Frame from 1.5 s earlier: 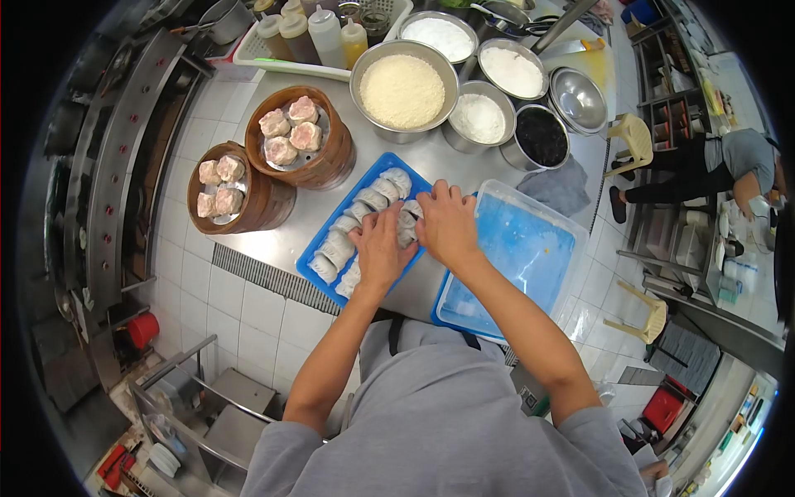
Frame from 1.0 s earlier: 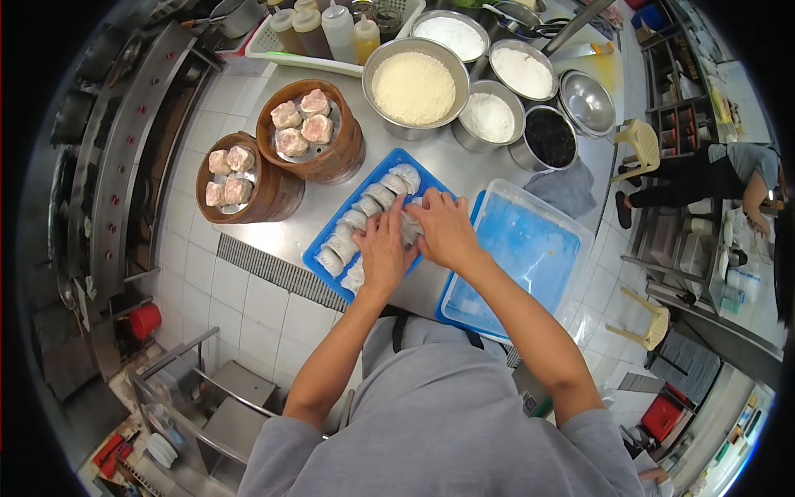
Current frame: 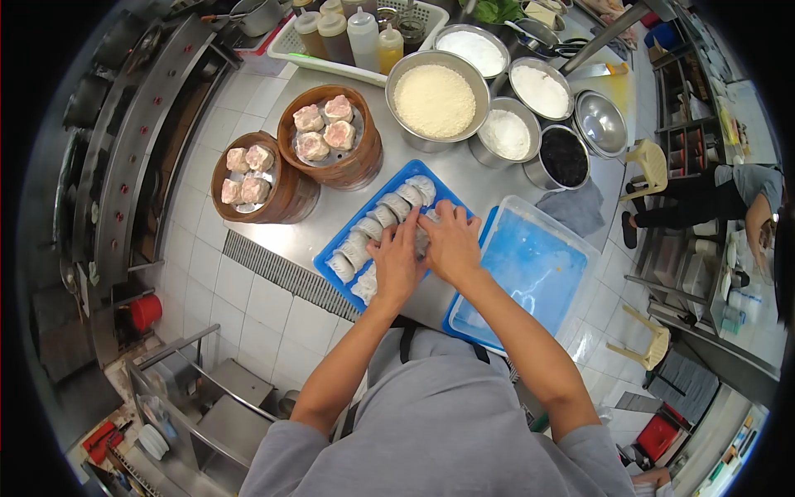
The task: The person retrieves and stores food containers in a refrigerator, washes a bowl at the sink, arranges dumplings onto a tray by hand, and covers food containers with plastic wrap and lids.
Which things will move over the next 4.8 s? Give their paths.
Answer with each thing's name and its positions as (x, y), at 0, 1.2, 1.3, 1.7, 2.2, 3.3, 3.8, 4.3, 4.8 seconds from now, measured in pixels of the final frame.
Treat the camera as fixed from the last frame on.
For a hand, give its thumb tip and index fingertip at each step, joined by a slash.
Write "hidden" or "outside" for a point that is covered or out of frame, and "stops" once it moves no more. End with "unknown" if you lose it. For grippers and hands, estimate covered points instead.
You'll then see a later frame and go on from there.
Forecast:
left hand: (427, 256)/(416, 208) (429, 265)/(407, 207) (430, 263)/(410, 206) (430, 259)/(405, 204) (425, 258)/(399, 203) (417, 262)/(395, 201) (420, 262)/(397, 201) (398, 282)/(374, 231) (402, 279)/(371, 233)
right hand: (432, 251)/(421, 223) (434, 250)/(427, 227) (437, 251)/(423, 229) (447, 249)/(422, 231) (445, 246)/(419, 227) (428, 256)/(408, 233) (431, 250)/(410, 232) (414, 265)/(391, 242) (404, 267)/(387, 241)

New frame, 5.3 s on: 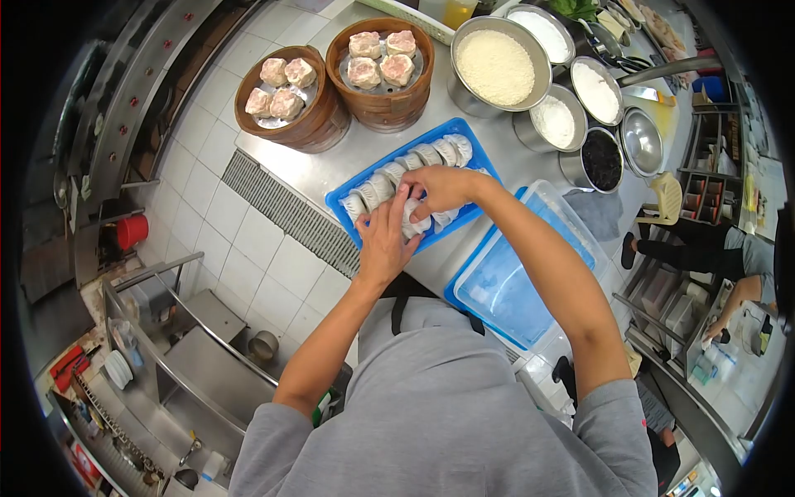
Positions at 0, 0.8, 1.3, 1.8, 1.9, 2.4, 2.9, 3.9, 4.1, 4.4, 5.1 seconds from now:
left hand: (419, 239)/(403, 186) (415, 235)/(399, 178) (415, 236)/(401, 177) (406, 249)/(386, 186) (407, 248)/(386, 185) (394, 256)/(381, 192) (393, 255)/(383, 190) (378, 266)/(370, 201) (382, 265)/(375, 203) (383, 264)/(377, 207) (407, 249)/(411, 213)
right hand: (415, 221)/(404, 193) (429, 231)/(409, 207) (431, 215)/(407, 203) (411, 232)/(398, 209) (408, 228)/(403, 208) (409, 241)/(392, 220) (409, 249)/(393, 223) (410, 242)/(389, 220) (397, 253)/(382, 228) (398, 257)/(386, 237) (548, 321)/(559, 289)

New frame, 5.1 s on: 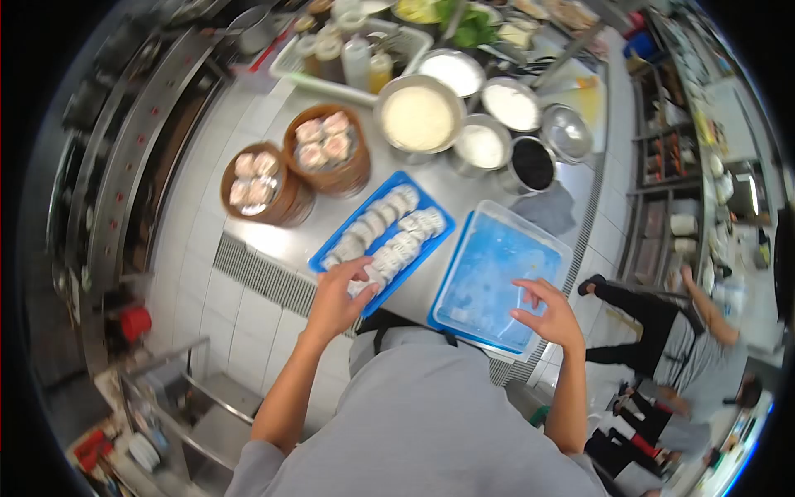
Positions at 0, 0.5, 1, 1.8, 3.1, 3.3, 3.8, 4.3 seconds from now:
empty clear plastic container: (503, 275) (499, 281) (490, 293) (489, 282) (478, 288) (478, 288) hidden hidden
blue lid with white label: (494, 282) (489, 286) (507, 312) (507, 291) stops
left hand: (378, 287)/(373, 257) (456, 293)/(459, 261) (454, 310)/(450, 294) (466, 322)/(460, 305) (414, 353)/(418, 339) (475, 388)/(491, 380) outside outside
right hand: (514, 315)/(517, 285) (537, 339)/(535, 332) (554, 354)/(550, 352) (558, 342)/(552, 338) (557, 381)/(554, 375) (528, 445)/(532, 443) outside unknown

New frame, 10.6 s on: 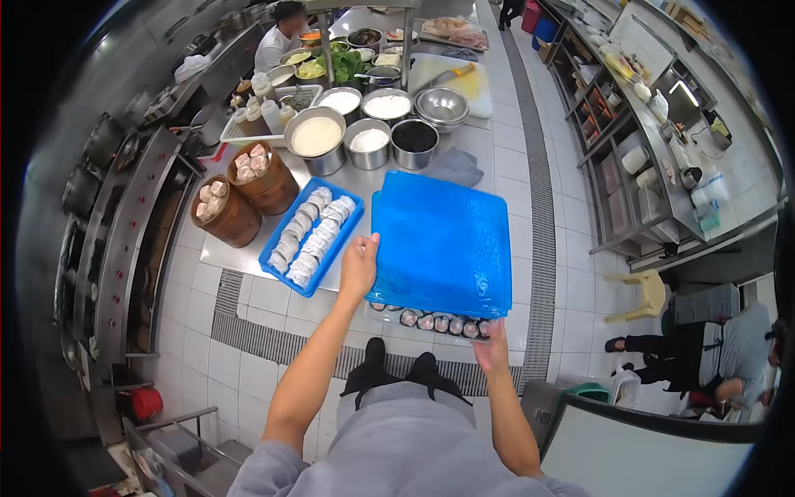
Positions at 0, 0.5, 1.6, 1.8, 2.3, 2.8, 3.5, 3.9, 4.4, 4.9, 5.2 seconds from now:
blue lid with white label: (376, 209) (376, 209) (376, 209) (376, 209) (376, 209) (376, 209) (376, 209) (376, 209) (420, 235) (453, 256) (453, 253)
clear container of seaweed-wrapped dumplings: (435, 311) (455, 276) (468, 257) (467, 254) (456, 253) (461, 248) (435, 250) (437, 250) (434, 242) (362, 202) (329, 213)
plain blue lid: (441, 244) (346, 212) (395, 245) (396, 244) (388, 245) (385, 240) (416, 245) (416, 244) (410, 237) (439, 162) (404, 172)
left hand: (375, 235)/(372, 251) (259, 233)/(272, 242) (378, 246)/(380, 258) (367, 249)/(373, 250) (376, 245)/(391, 263) (372, 245)/(384, 255) (381, 244)/(393, 254) (382, 253)/(393, 252) (364, 253)/(378, 246) (272, 232)/(296, 217) (244, 251)/(269, 236)
right hand: (497, 319)/(491, 305) (514, 321)/(507, 318) (534, 301)/(523, 290) (535, 296)/(522, 286) (522, 296)/(511, 286) (528, 287)/(516, 277) (505, 281)/(489, 279) (510, 281)/(492, 293) (517, 271)/(509, 278) (484, 289)/(494, 290) (491, 290)/(506, 293)

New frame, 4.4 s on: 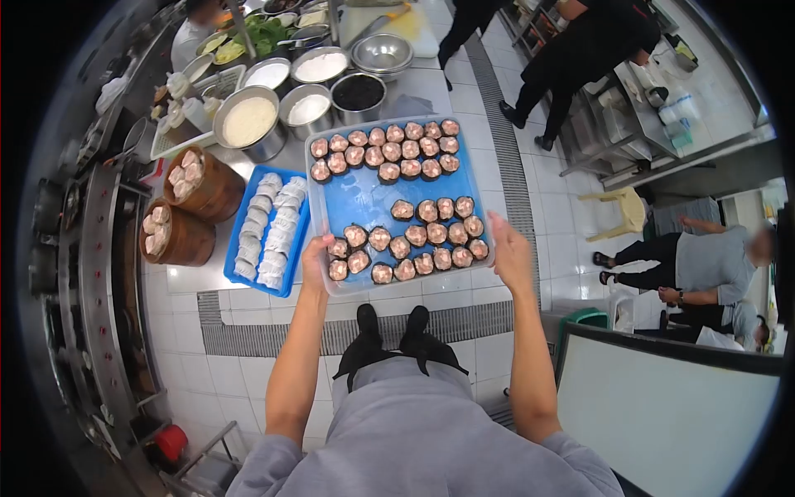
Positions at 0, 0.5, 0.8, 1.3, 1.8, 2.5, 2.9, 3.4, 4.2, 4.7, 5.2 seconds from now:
blue lid with white label: (384, 204) (425, 212) (427, 209) (415, 196) (426, 167) (526, 141) (533, 214) (524, 327) (553, 233) (584, 250) (618, 262)
clear container of seaweed-wrapped dumplings: (397, 203) (307, 181) (273, 204) (279, 208) (284, 206) (294, 203) (395, 201) (477, 220) (392, 218) (391, 207) (401, 201)
plain blue lid: (370, 204) (384, 114) (347, 135) (350, 141) (366, 149) (389, 161) (491, 174) (444, 210) (368, 216) (369, 207) (378, 200)
clear plastic wrap sheet: hidden hidden hidden hidden hidden hidden hidden hidden (554, 194) (581, 220) (628, 213)
left hand: (325, 235)/(338, 222) (218, 248)/(240, 220) (196, 280)/(217, 252) (201, 281)/(223, 252) (200, 277)/(225, 246) (207, 269)/(231, 240) (300, 247)/(323, 217) (387, 247)/(410, 222) (322, 256)/(332, 231) (335, 236)/(342, 215) (343, 220)/(338, 214)
right hand: (498, 219)/(488, 226) (463, 239)/(473, 237) (471, 239)/(487, 238) (459, 237)/(472, 239) (482, 207)/(479, 208) (586, 221)/(594, 217) (549, 224)/(541, 205) (530, 260)/(526, 246) (590, 226)/(594, 210) (621, 258)/(627, 245) (676, 238)/(667, 245)

